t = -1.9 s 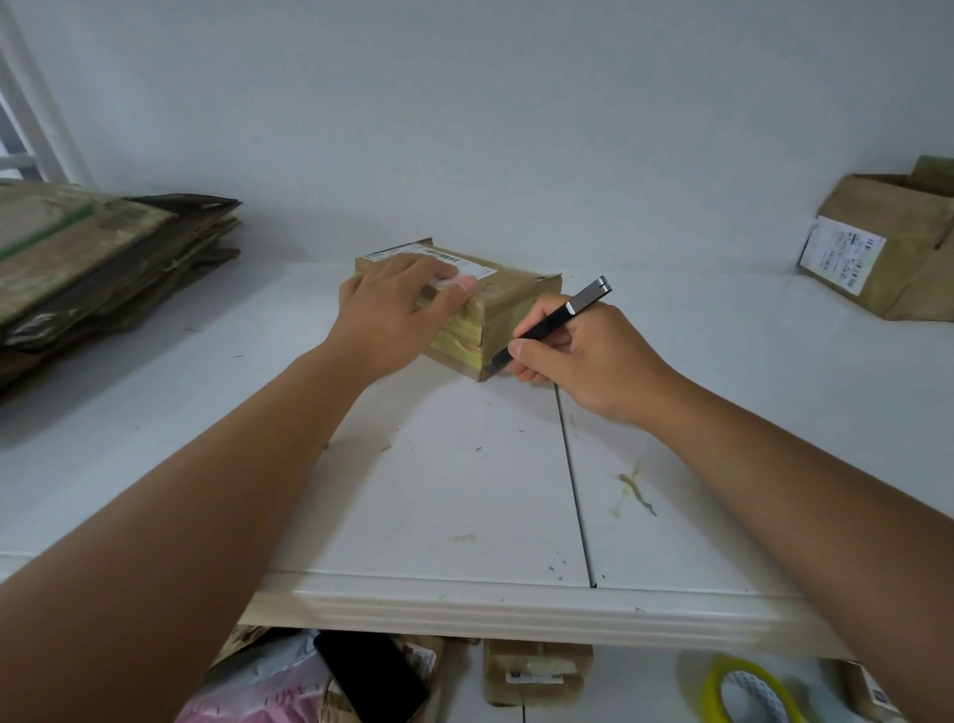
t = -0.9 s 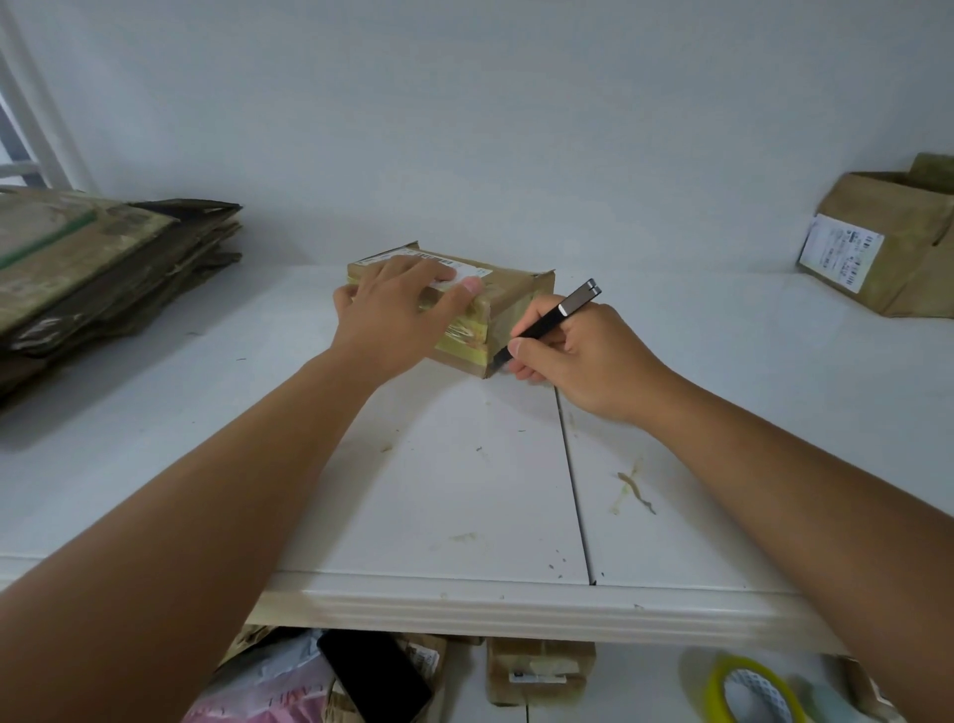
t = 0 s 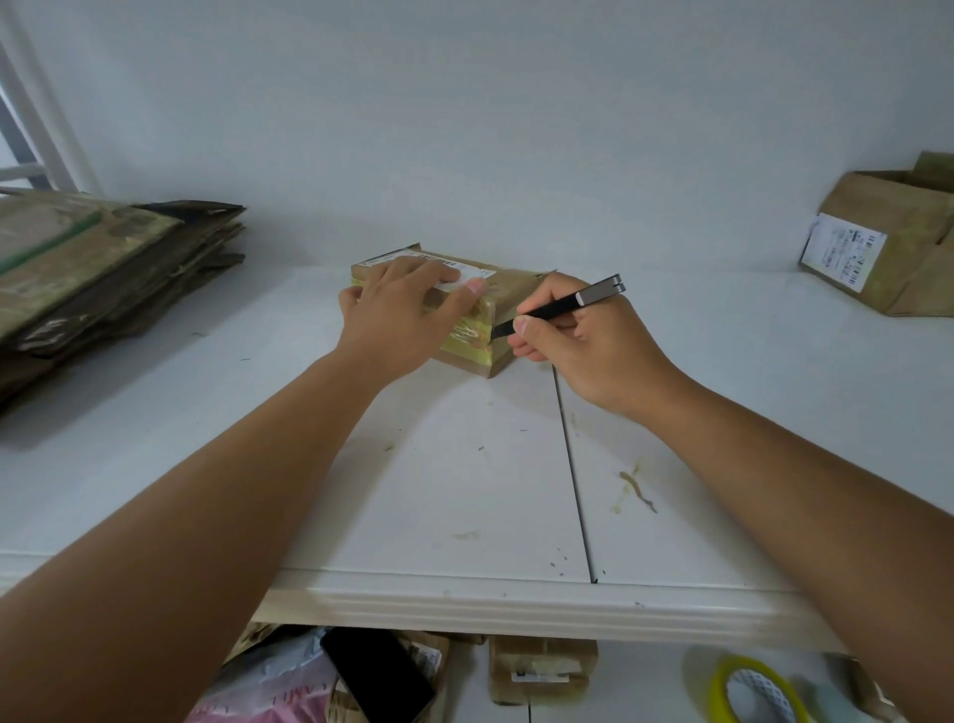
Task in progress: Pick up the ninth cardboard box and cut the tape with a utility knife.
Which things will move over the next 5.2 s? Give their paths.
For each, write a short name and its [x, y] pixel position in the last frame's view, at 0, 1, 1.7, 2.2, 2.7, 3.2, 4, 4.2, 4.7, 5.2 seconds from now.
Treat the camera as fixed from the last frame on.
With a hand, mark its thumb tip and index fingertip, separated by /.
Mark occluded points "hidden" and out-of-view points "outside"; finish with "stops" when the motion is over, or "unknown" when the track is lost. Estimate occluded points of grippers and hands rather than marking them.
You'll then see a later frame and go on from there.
small cardboard box with yellow tape and white label: [453, 307] [459, 305] [457, 304] [464, 304] [476, 304] [481, 302] [469, 303] [467, 303] [455, 302] [426, 291]
black and silver utility knife: [558, 307] [578, 281] [617, 265] [601, 283] [590, 292] [577, 302] [569, 316] [561, 321] [561, 322] [550, 332]
left hand: [474, 278]/[459, 279] [449, 269]/[462, 277] [444, 286]/[460, 244] [415, 286]/[428, 279] [445, 346]/[435, 293] [458, 342]/[439, 294] [453, 327]/[461, 298] [461, 326]/[467, 294] [466, 317]/[467, 287] [437, 312]/[449, 270]
right hand: [522, 319]/[521, 318] [538, 299]/[537, 304] [573, 277]/[571, 283] [563, 297]/[561, 300] [554, 307]/[549, 308] [539, 313]/[529, 308] [536, 329]/[527, 341] [532, 335]/[528, 345] [534, 338]/[521, 338] [559, 341]/[510, 302]

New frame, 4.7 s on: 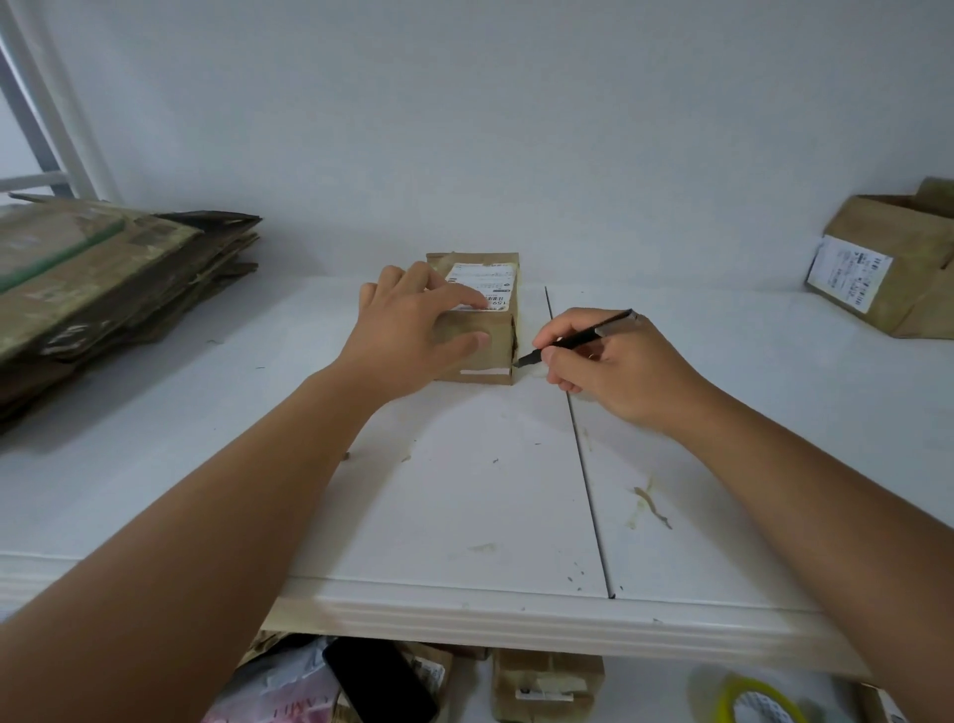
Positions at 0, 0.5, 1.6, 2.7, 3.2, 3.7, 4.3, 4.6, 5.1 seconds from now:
small cardboard box with yellow tape and white label: [471, 316] [442, 305] [441, 306] [447, 313] [439, 316] [442, 319] [454, 321] [452, 321] [429, 314]
black and silver utility knife: [577, 338] [565, 348] [550, 379] [557, 344] [576, 339] [550, 366] [531, 379] [520, 381] [546, 368]
left hand: [481, 331]/[482, 301] [453, 325]/[464, 284] [456, 326]/[470, 287] [453, 303]/[420, 304] [472, 313]/[468, 298] [493, 328]/[441, 299] [468, 359]/[448, 310] [474, 355]/[448, 310] [434, 319]/[448, 281]
right hand: [550, 353]/[537, 353] [573, 356]/[525, 317] [539, 362]/[522, 341] [565, 345]/[555, 349] [587, 338]/[563, 341] [564, 363]/[534, 364] [539, 374]/[508, 375] [524, 379]/[488, 371] [559, 367]/[521, 358]

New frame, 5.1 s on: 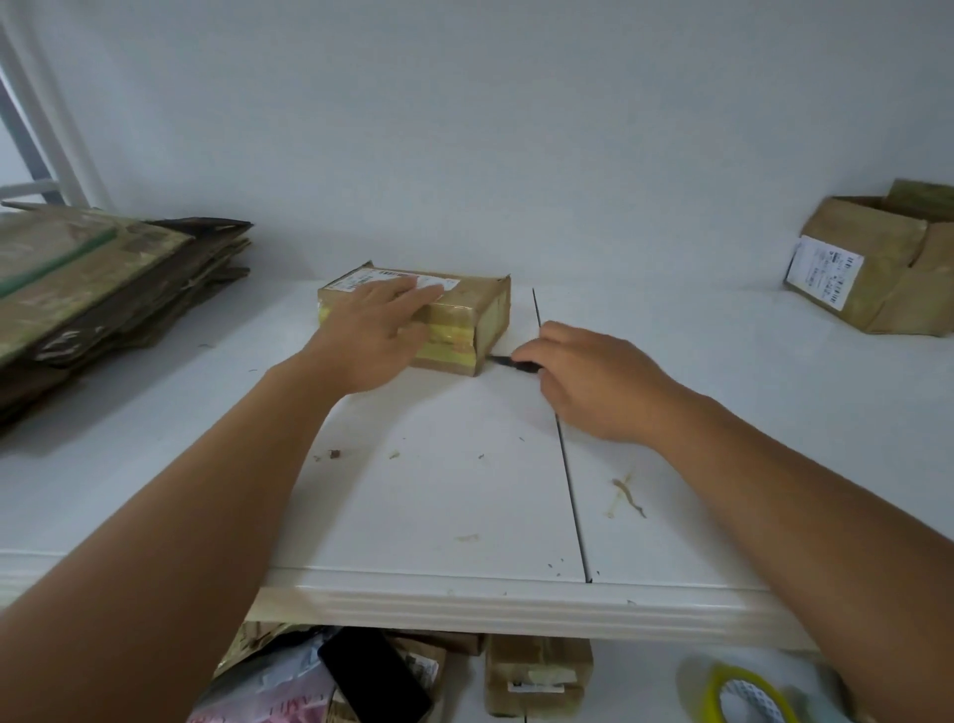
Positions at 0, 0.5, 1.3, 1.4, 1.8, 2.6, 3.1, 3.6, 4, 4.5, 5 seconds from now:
small cardboard box with yellow tape and white label: [417, 316] [451, 314] [497, 319] [497, 319] [501, 317] [500, 318] [499, 318] [500, 317] [502, 317] [501, 317] [478, 319]
black and silver utility knife: [531, 367] [522, 350] [501, 357] [501, 358] [497, 354] [510, 356] [492, 357] [499, 352] [512, 349] [551, 340] [522, 344]
left hand: [422, 321]/[436, 284] [404, 322]/[418, 285] [436, 325]/[464, 303] [450, 323]/[468, 309] [468, 333]/[468, 314] [464, 325]/[470, 302] [464, 326]/[473, 301] [463, 324]/[474, 300] [463, 324]/[474, 300] [459, 323]/[474, 302] [475, 337]/[483, 289]
right hand: [543, 366]/[507, 358] [538, 354]/[506, 338] [533, 368]/[492, 351] [532, 367]/[491, 351] [532, 358]/[491, 344] [536, 357]/[498, 345] [528, 364]/[486, 348] [536, 358]/[492, 341] [548, 354]/[506, 340] [579, 343]/[536, 330] [564, 352]/[528, 343]

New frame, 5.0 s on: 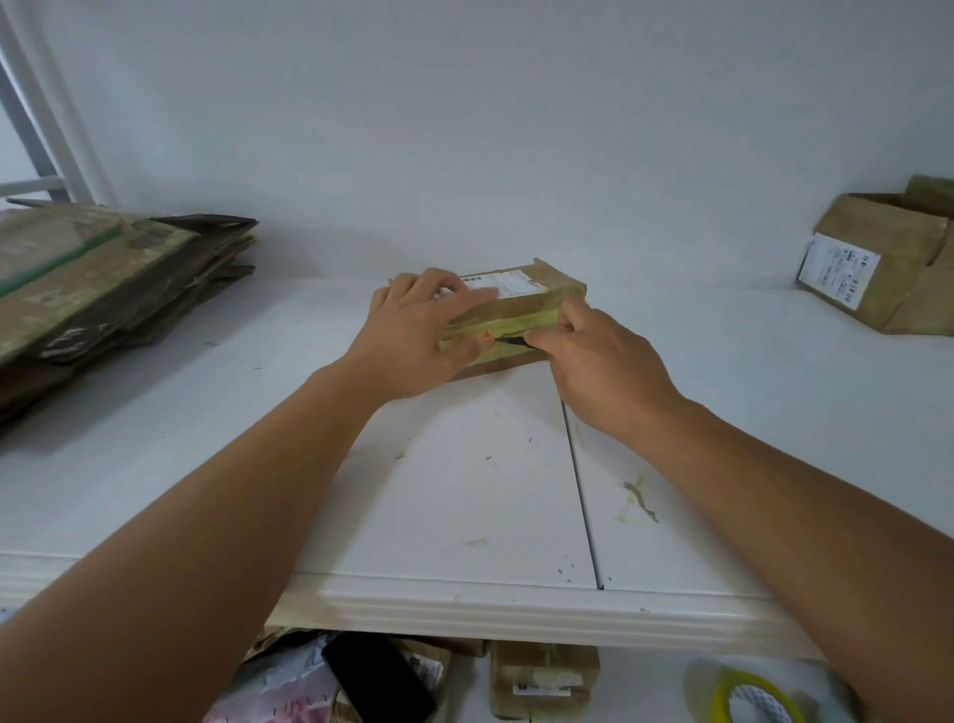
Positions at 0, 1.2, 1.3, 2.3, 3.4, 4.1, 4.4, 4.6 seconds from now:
small cardboard box with yellow tape and white label: [484, 318] [453, 315] [451, 316] [438, 317] [473, 313] [484, 313] stops
black and silver utility knife: [529, 343] [539, 342] [540, 342] [587, 335] [549, 358] [579, 336] stops
left hand: [480, 336]/[490, 286] [470, 351]/[474, 293] [474, 351]/[481, 290] [449, 336]/[447, 287] [417, 318]/[424, 285] [429, 309]/[397, 324] [425, 302]/[400, 333] [425, 300]/[405, 341]
right hand: [572, 351]/[535, 341] [583, 356]/[544, 340] [584, 355]/[544, 339] [601, 338]/[579, 326] [546, 369]/[535, 357] [559, 333]/[575, 325] [556, 335]/[567, 337] [554, 327]/[577, 356]

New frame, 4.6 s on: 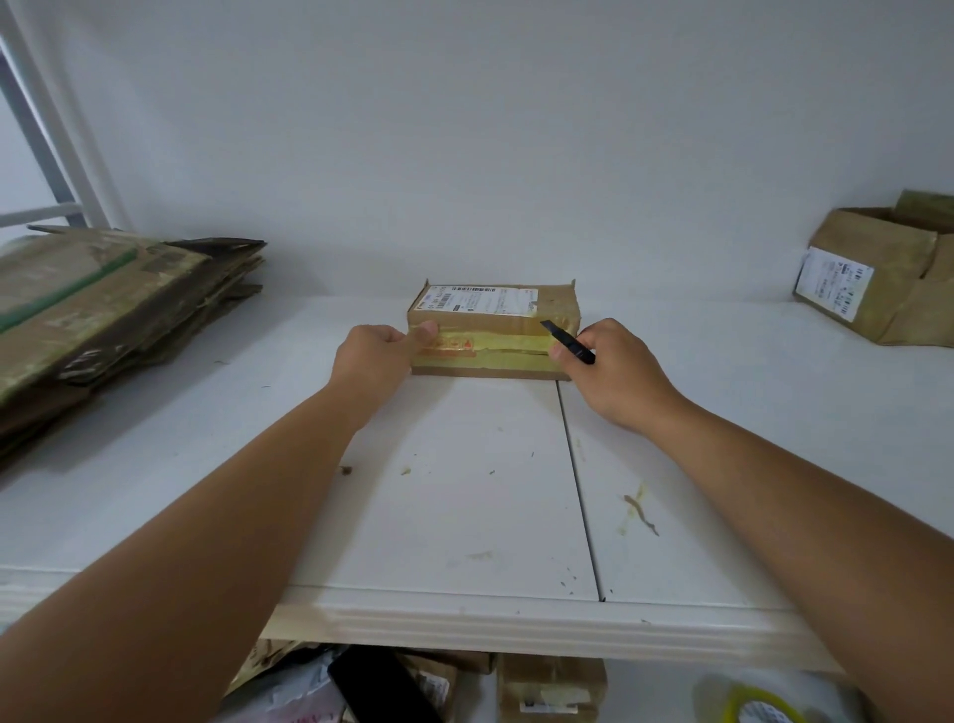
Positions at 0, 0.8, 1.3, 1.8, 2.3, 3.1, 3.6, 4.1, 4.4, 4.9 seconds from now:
small cardboard box with yellow tape and white label: [492, 329] [500, 335] [505, 347] [511, 344] [499, 350] [510, 385] [510, 389] [511, 391] [512, 388] [510, 382]
black and silver utility knife: [575, 347] [584, 346] [603, 320] [576, 346] [572, 359] [586, 358] [571, 385] [566, 395] [567, 391] [572, 385]
left hand: [429, 319]/[410, 358] [471, 343]/[437, 309] [461, 297]/[414, 287] [474, 328]/[458, 278] [419, 328]/[422, 297] [450, 349]/[411, 385] [485, 383]/[474, 359] [486, 380]/[469, 349] [491, 385]/[465, 347] [485, 386]/[457, 330]
right hand: [555, 344]/[578, 371] [550, 340]/[574, 301] [571, 304]/[585, 332] [544, 338]/[591, 278] [557, 369]/[583, 282] [559, 363]/[590, 385] [544, 382]/[541, 374] [534, 395]/[539, 381] [537, 389]/[540, 380] [543, 380]/[546, 370]

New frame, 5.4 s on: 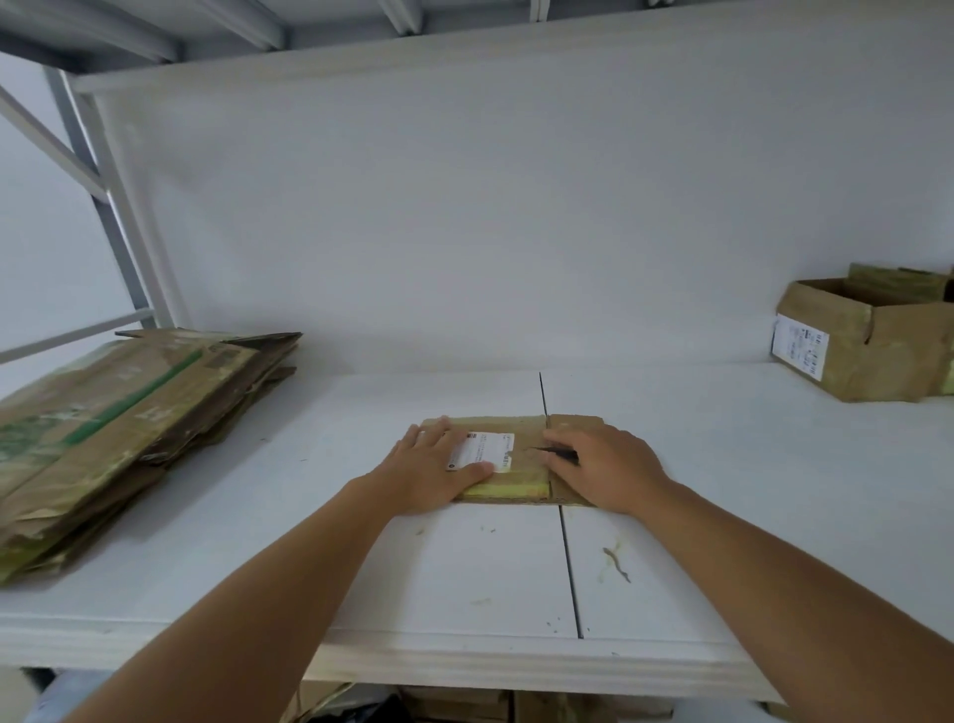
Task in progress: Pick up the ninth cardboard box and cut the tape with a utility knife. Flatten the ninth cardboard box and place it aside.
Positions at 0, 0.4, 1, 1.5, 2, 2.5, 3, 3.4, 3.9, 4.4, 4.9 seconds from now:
small cardboard box with yellow tape and white label: [508, 459] [509, 458] [465, 423] [304, 394] [178, 371] [9, 442] [19, 439] [51, 406] [51, 406] hidden hidden
black and silver utility knife: [565, 453] [571, 452] [562, 418] [421, 365] [342, 353] [357, 393] [330, 423] [389, 409] [582, 397] [873, 428] outside
left hand: [487, 463]/[465, 428] [490, 466]/[465, 425] [447, 446]/[414, 374] [263, 488]/[253, 375] [97, 448]/[101, 378] [52, 446]/[52, 441] [93, 451]/[52, 424] [161, 424]/[128, 377] [439, 398]/[407, 339] [749, 411]/[704, 351] [866, 364]/[835, 316]
right hand: [544, 451]/[541, 444] [554, 447]/[546, 452] [541, 411]/[543, 377] [398, 364]/[406, 328] [310, 347]/[326, 311] [331, 390]/[343, 355] [299, 420]/[310, 381] [363, 409]/[374, 387] [569, 395]/[571, 373] [859, 416]/[859, 396] [942, 422]/[947, 412]

